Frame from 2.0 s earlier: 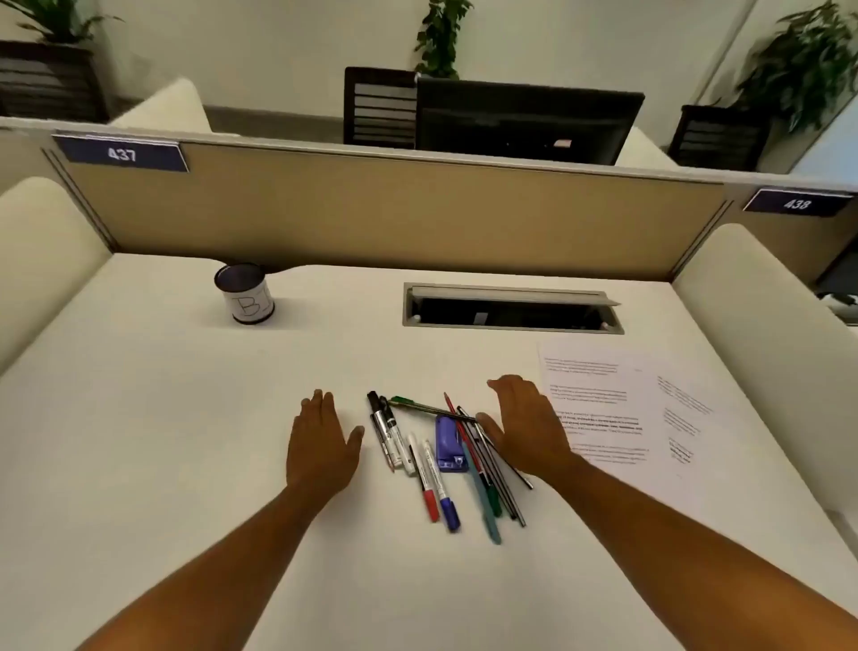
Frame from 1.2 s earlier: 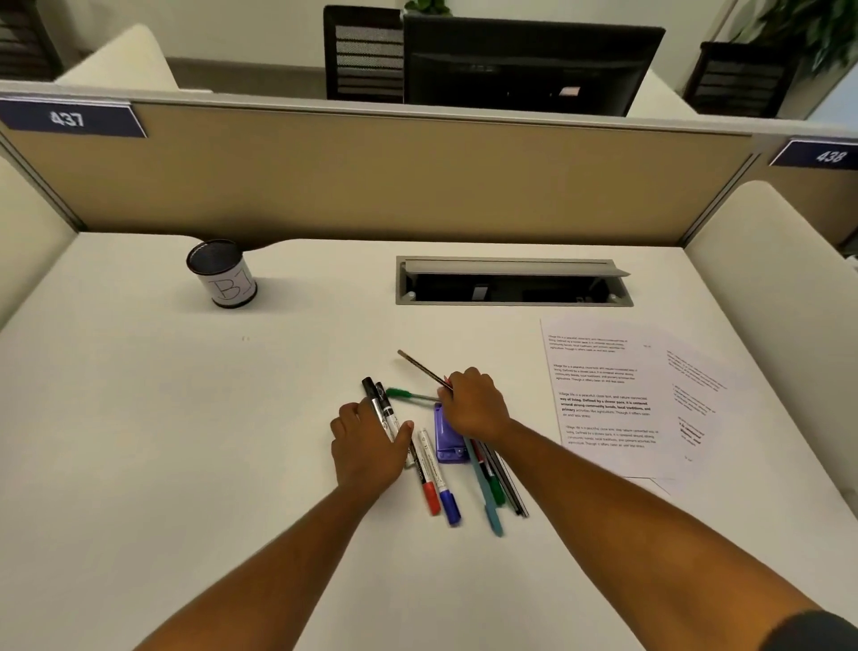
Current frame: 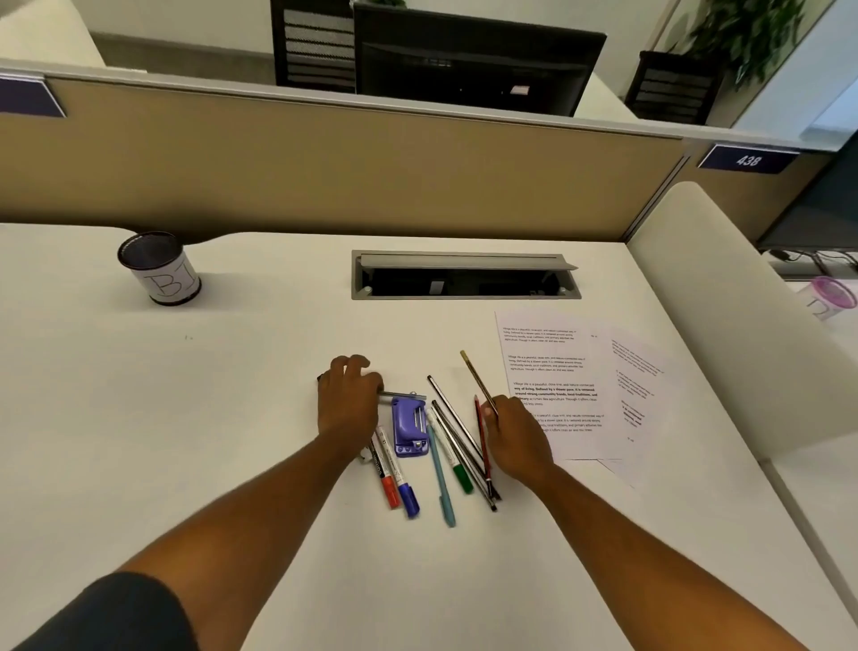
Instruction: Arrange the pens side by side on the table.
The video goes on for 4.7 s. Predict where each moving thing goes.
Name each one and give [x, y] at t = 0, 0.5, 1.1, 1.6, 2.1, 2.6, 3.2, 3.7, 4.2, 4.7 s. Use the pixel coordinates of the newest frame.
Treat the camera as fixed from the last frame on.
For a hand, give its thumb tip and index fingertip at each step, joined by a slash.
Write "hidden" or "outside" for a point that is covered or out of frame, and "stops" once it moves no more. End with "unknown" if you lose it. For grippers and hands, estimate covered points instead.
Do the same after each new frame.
bunch of white markers with coloured caps: [386, 463] [386, 463] [377, 461] [371, 451] [343, 438] [340, 434] [326, 441] [300, 460] [230, 496] [218, 520]
bunch of thin pens and pencils: [464, 446] [461, 444] [449, 432] [457, 432] [458, 431] [450, 421] [482, 432] [429, 445] [351, 445] [331, 466]
left hand: [367, 398]/[378, 385] [360, 397]/[353, 392] [387, 426]/[316, 404] [396, 443]/[330, 414] [362, 432]/[328, 418] [345, 435]/[328, 421] [342, 434]/[321, 425] [318, 426]/[314, 423] [295, 453]/[291, 439] [294, 458]/[294, 451]
right hand: [488, 405]/[489, 413] [482, 439]/[482, 426] [435, 449]/[466, 423] [449, 440]/[467, 425] [458, 440]/[465, 420] [459, 434]/[465, 417] [469, 425]/[477, 417] [394, 428]/[409, 439] [314, 451]/[353, 448] [310, 450]/[314, 456]

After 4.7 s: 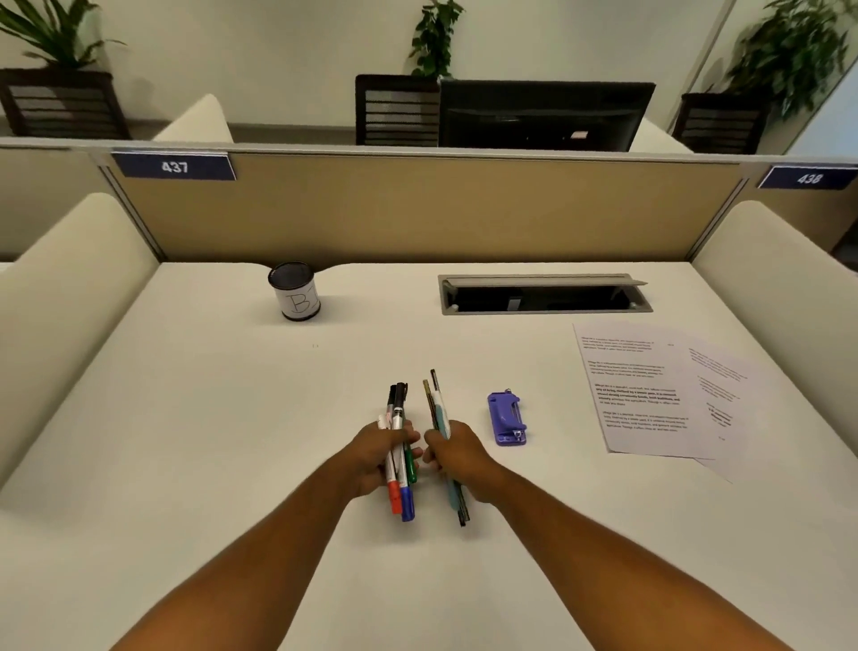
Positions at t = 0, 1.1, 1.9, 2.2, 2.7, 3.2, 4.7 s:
bunch of white markers with coloured caps: [399, 452] [364, 439] [288, 388] [300, 377] [284, 370] [282, 366] [279, 363]
bunch of thin pens and pencils: [446, 447] [382, 429] [312, 383] [316, 370] [301, 368] [301, 366] [300, 361]
left hand: [419, 435]/[416, 431] [354, 392]/[377, 408] [276, 368]/[276, 363] [271, 358]/[283, 352] [286, 428]/[272, 350] [286, 427]/[266, 345] [285, 397]/[262, 344]
right hand: [428, 431]/[428, 439] [352, 401]/[348, 414] [287, 376]/[288, 371] [297, 360]/[302, 355] [294, 365]/[289, 352] [304, 399]/[314, 355] [296, 407]/[314, 353]

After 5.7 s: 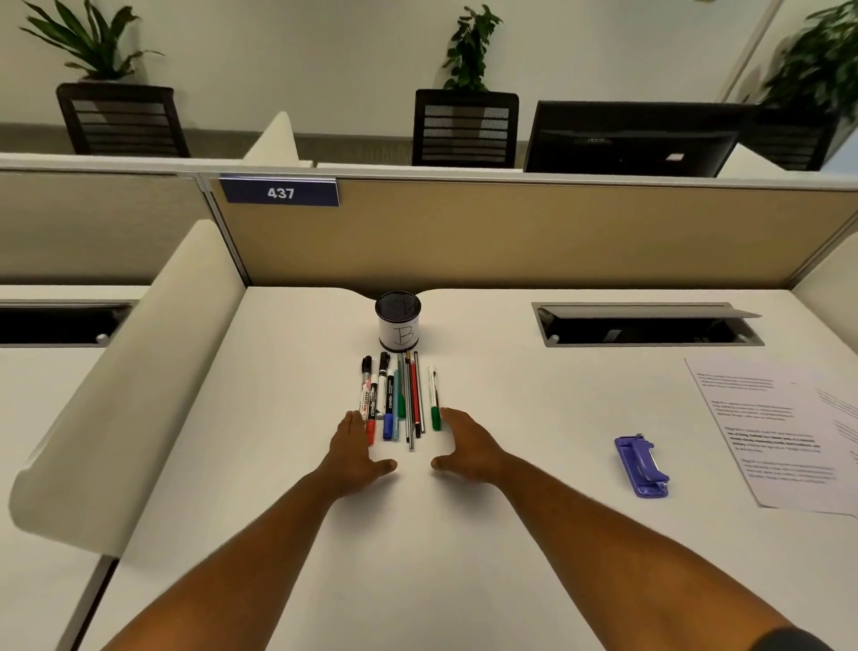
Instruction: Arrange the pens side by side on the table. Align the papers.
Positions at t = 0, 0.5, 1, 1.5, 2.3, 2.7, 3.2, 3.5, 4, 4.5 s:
stack of printed papers: [778, 435] [778, 435] [778, 435] [778, 435] [731, 448] [728, 468] [722, 467] [725, 466] [741, 453] [743, 432]
left hand: [397, 457]/[353, 408] [423, 469]/[384, 413] [572, 468]/[524, 415] [719, 459]/[674, 409] [756, 471]/[712, 420] [748, 492]/[701, 432] [746, 499]/[700, 437] [747, 500]/[702, 439] [757, 458]/[698, 427] [737, 419]/[727, 412]
right hand: [430, 463]/[445, 409] [467, 476]/[480, 423] [612, 474]/[614, 424] [757, 472]/[752, 435] [795, 458]/[820, 436] [817, 477]/outside [802, 484]/[853, 472] [811, 478]/[822, 469] [844, 484]/[845, 467] outside/[857, 443]

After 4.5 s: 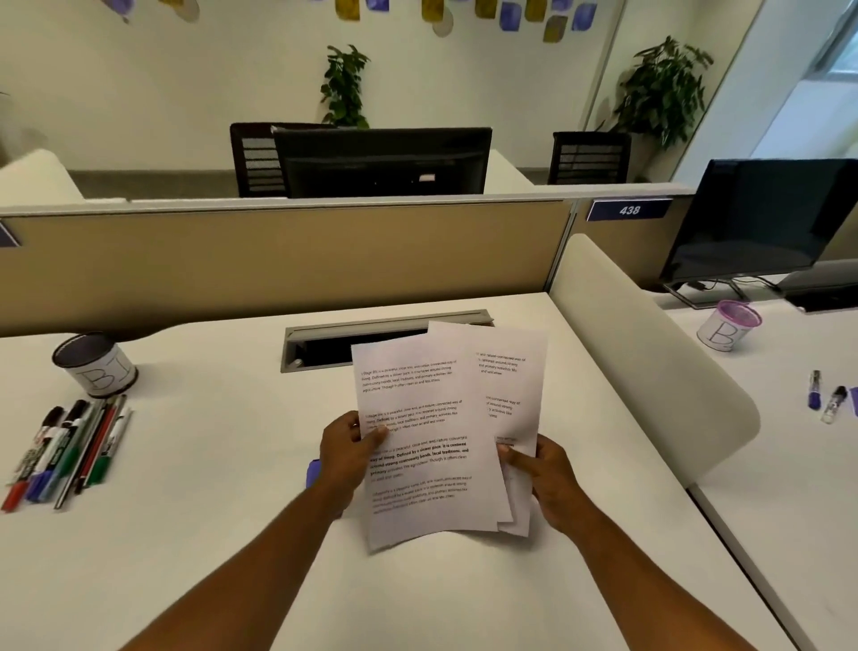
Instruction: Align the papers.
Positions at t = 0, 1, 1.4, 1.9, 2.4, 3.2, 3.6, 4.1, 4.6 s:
stack of printed papers: [445, 436] [448, 426] [443, 426] [446, 427] [449, 419] [458, 412] [458, 408] [482, 383] [452, 403]
left hand: [385, 428]/[380, 422] [370, 404]/[370, 402] [388, 401]/[379, 400] [397, 400]/[404, 401] [411, 391]/[387, 376] [419, 386]/[417, 371] [421, 389]/[417, 377] [397, 409]/[361, 406] [376, 396]/[364, 384]
right hand: [497, 450]/[501, 437] [509, 429]/[517, 425] [493, 431]/[494, 425] [505, 416]/[485, 416] [483, 408]/[492, 396] [481, 399]/[494, 385] [484, 401]/[493, 390] [494, 403]/[499, 388] [517, 404]/[521, 386]

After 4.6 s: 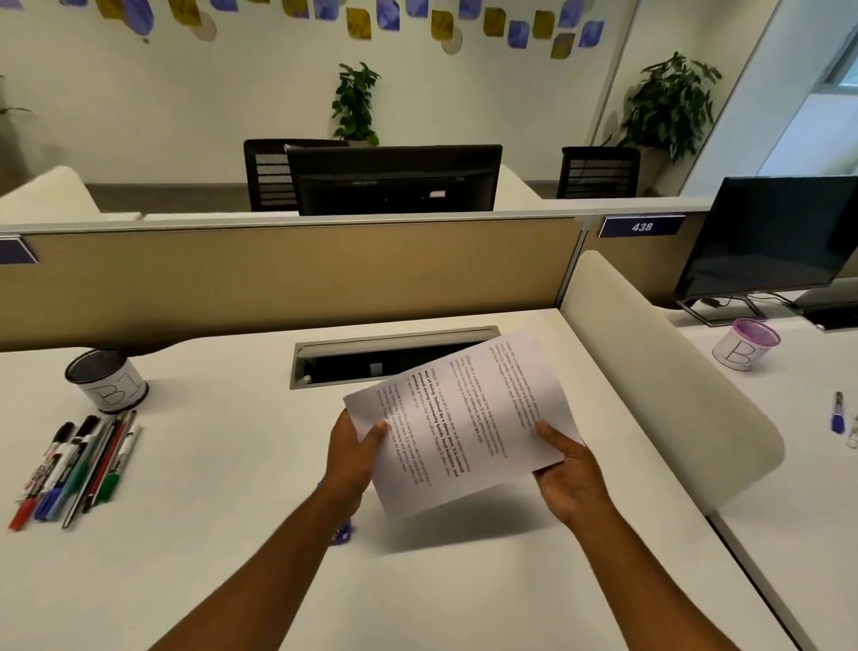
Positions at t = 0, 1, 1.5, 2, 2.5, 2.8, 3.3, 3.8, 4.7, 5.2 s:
stack of printed papers: [463, 424] [451, 422] [454, 443] [475, 463] [454, 417] [435, 423] [444, 420] [454, 434] [472, 415] [451, 421]
left hand: [386, 418]/[375, 405] [399, 441]/[383, 430] [399, 468]/[392, 458] [387, 458]/[369, 447] [411, 437]/[407, 420] [389, 423]/[387, 410] [390, 412]/[391, 398] [409, 422]/[410, 410] [398, 431]/[379, 419] [366, 415]/[354, 403]
right hand: [530, 428]/[534, 408] [494, 471]/[506, 450] [503, 479]/[511, 468] [514, 476]/[516, 471] [487, 470]/[494, 453] [505, 450]/[502, 433] [481, 409]/[489, 395] [476, 423]/[485, 416] [485, 428]/[484, 414] [549, 401]/[536, 391]

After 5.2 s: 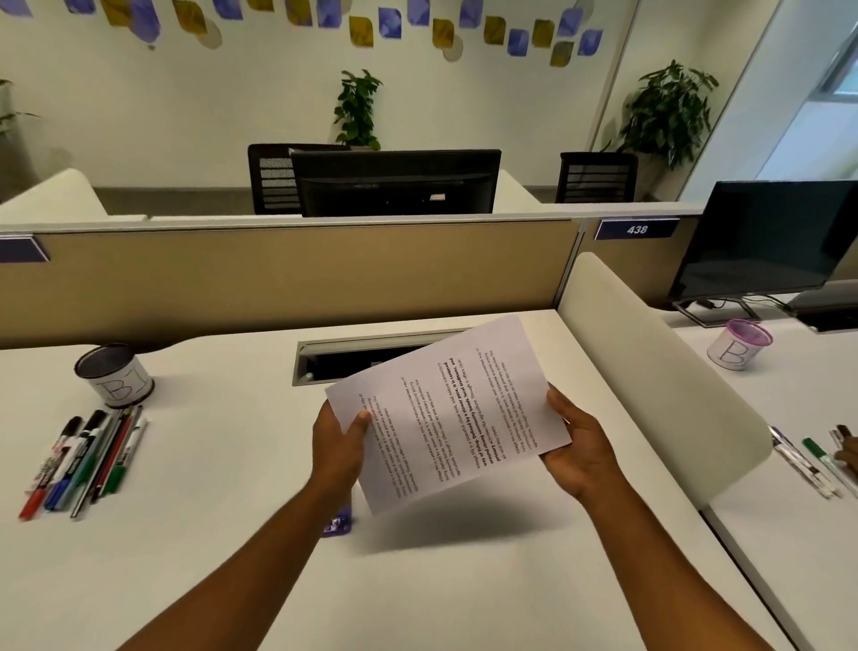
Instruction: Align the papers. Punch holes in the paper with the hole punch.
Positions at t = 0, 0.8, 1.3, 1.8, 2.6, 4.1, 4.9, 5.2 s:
stack of printed papers: [449, 413] [470, 423] [462, 430] [464, 443] [441, 424] [435, 467] [424, 506] [415, 504]
left hand: [367, 407]/[356, 396] [411, 435]/[401, 410] [407, 440]/[407, 422] [399, 453]/[397, 437] [385, 409]/[389, 400] [367, 451]/[384, 454] [315, 499]/[305, 523] [320, 486]/[316, 499]
right hand: [544, 395]/[531, 385] [507, 444]/[515, 431] [506, 453]/[505, 445] [508, 464]/[508, 455] [520, 443]/[517, 424] [471, 466]/[468, 460] [452, 509]/[453, 503] [440, 505]/[440, 500]

